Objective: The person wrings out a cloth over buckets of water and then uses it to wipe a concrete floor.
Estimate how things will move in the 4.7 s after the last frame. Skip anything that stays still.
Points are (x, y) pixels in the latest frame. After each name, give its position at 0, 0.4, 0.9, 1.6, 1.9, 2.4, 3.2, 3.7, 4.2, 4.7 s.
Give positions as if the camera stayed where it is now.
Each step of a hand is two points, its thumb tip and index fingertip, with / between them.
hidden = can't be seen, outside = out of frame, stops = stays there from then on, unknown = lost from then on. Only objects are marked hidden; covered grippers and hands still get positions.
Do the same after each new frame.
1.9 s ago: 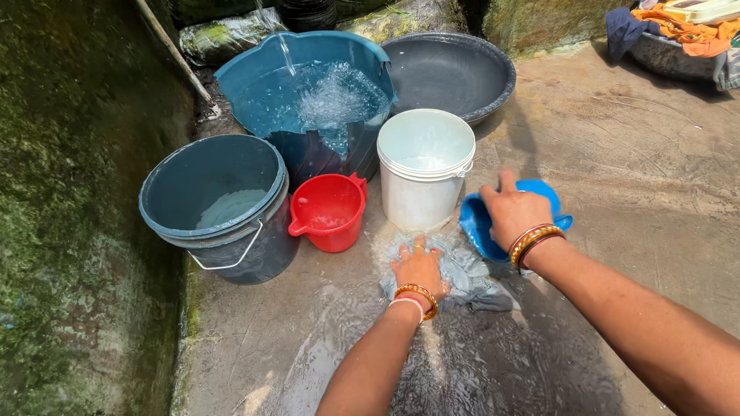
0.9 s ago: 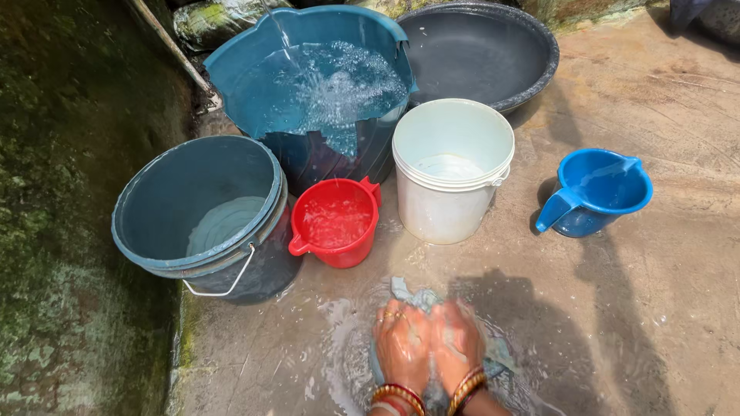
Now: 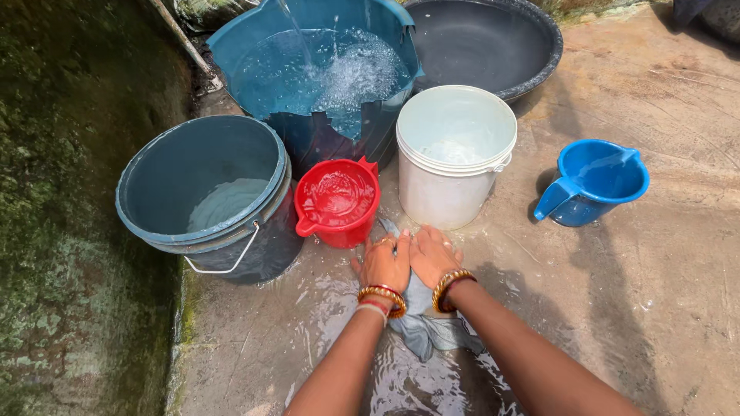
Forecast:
grey-blue cloth: (419, 314) (408, 330) (400, 352) (419, 333) (406, 297) (399, 335) (405, 323) (435, 326) (497, 275) (644, 278)
left hand: (404, 236)/(398, 244) (397, 241)/(393, 249) (385, 283)/(389, 294) (400, 254)/(399, 262) (433, 294)/(392, 268) (435, 333)/(397, 317) (387, 287)/(385, 293) (396, 296)/(376, 303) (416, 195)/(412, 205) (630, 367)/(594, 280)
right hand: (407, 244)/(417, 229) (400, 253)/(407, 252) (401, 288)/(403, 295) (408, 266)/(413, 265) (407, 344)/(412, 269) (386, 355)/(404, 315) (395, 335)/(397, 299) (501, 351)/(490, 296) (601, 319)/(588, 292) outside

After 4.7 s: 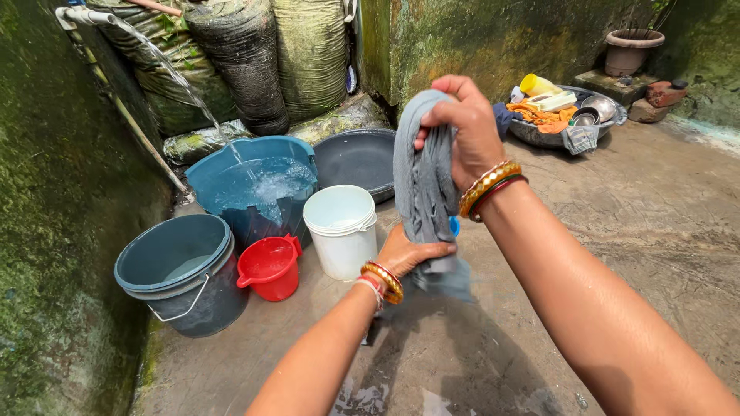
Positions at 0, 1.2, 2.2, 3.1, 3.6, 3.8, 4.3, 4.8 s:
grey-blue cloth: (424, 191) (427, 242) (403, 311) (412, 267) (402, 272) (379, 246) (422, 288) (391, 298)
left hand: (453, 255)/(444, 226) (441, 201)/(439, 182) (421, 256)/(398, 249) (417, 272)/(410, 238) (404, 257)/(418, 227) (391, 248)/(379, 221) (418, 276)/(414, 273) (427, 275)/(438, 296)
right hand: (431, 114)/(435, 87) (413, 161)/(416, 153) (401, 212)/(409, 209) (435, 260)/(431, 239) (393, 269)/(391, 276) (370, 222)/(366, 233) (396, 215)/(379, 223) (424, 282)/(403, 248)

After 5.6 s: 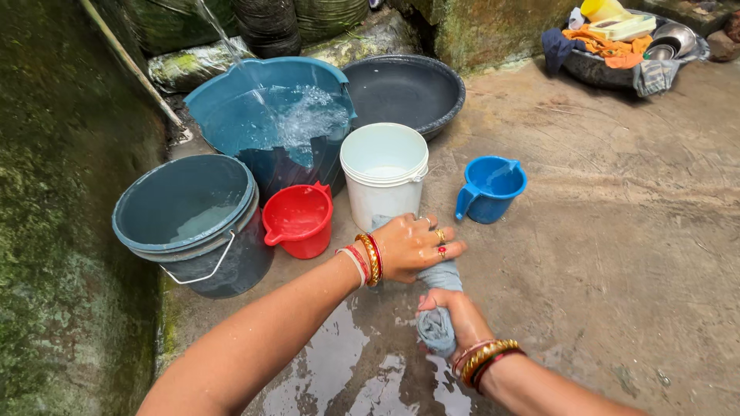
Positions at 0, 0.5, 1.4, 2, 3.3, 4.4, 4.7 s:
grey-blue cloth: (439, 281) (366, 234) (369, 215) (414, 199) outside hidden outside
left hand: (422, 265)/(457, 242) (395, 234)/(383, 211) (402, 214)/(399, 210) (427, 223)/(388, 210) outside unknown
right hand: (425, 297)/(422, 302) (371, 214)/(404, 214) (440, 193)/(426, 207) (429, 210)/(408, 215) outside unknown

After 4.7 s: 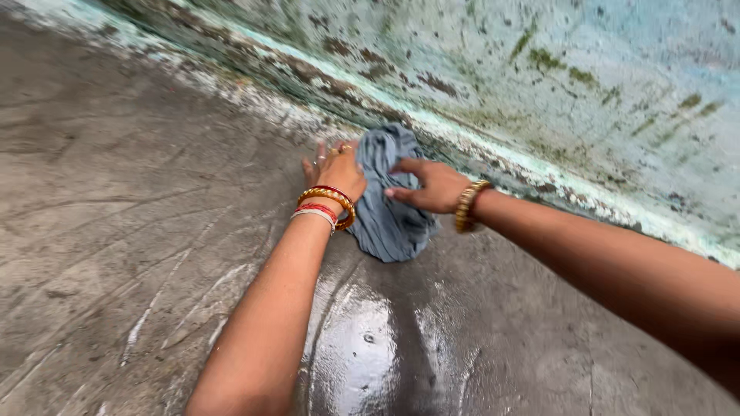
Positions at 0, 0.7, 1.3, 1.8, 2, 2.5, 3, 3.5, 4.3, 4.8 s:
grey-blue cloth: (387, 196) (423, 161) (528, 211) outside outside outside outside outside outside outside
left hand: (358, 170)/(355, 143) (402, 184)/(398, 164) (529, 238)/(512, 218) outside outside outside outside outside outside outside
right hand: (386, 195)/(390, 171) (393, 213)/(404, 181) (531, 262)/(528, 233) outside outside outside outside outside outside outside

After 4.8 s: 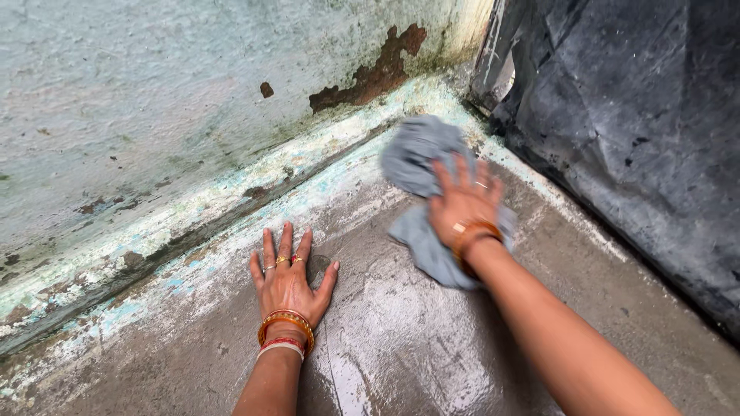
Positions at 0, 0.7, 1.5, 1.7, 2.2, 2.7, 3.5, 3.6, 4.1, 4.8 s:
grey-blue cloth: (439, 194) (444, 132) (310, 238) (492, 229) outside (540, 290) outside outside outside outside
left hand: (335, 265)/(307, 229) (348, 245)/(319, 210) (377, 207)/(355, 180) (472, 269)/(449, 227) (498, 303)/(475, 256) (486, 308)/(459, 258) (503, 318)/(483, 267) (522, 346)/(508, 295) outside outside/(536, 399)
right hand: (435, 201)/(439, 162) (422, 138)/(439, 99) (340, 228)/(330, 215) (491, 246)/(497, 208) outside (541, 295)/(540, 256) outside/(633, 399) outside/(639, 406) outside outside

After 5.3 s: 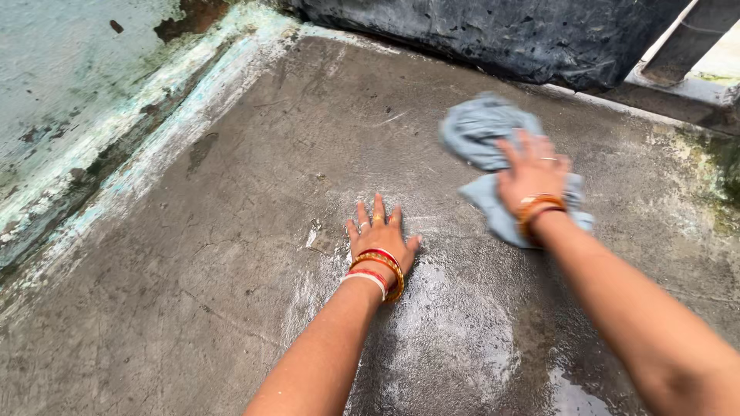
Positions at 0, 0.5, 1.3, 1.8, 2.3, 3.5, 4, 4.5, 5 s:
grey-blue cloth: (506, 162) (540, 216) (426, 225) (588, 237) (372, 273) (346, 330) (406, 209) (389, 147) (141, 333)
left hand: (418, 238)/(394, 202) (398, 243)/(367, 209) (387, 256)/(360, 220) (404, 269)/(380, 228) (384, 229)/(348, 203) (331, 248)/(297, 230) (205, 289)/(177, 269) (201, 263)/(174, 244) (73, 294)/(38, 280)
right hand: (505, 176)/(502, 143) (506, 217)/(533, 183) (432, 236)/(414, 209) (554, 244)/(580, 214) (348, 287)/(345, 251) (303, 362)/(302, 327) (407, 217)/(403, 186) (361, 162)/(366, 133) (170, 346)/(135, 337)

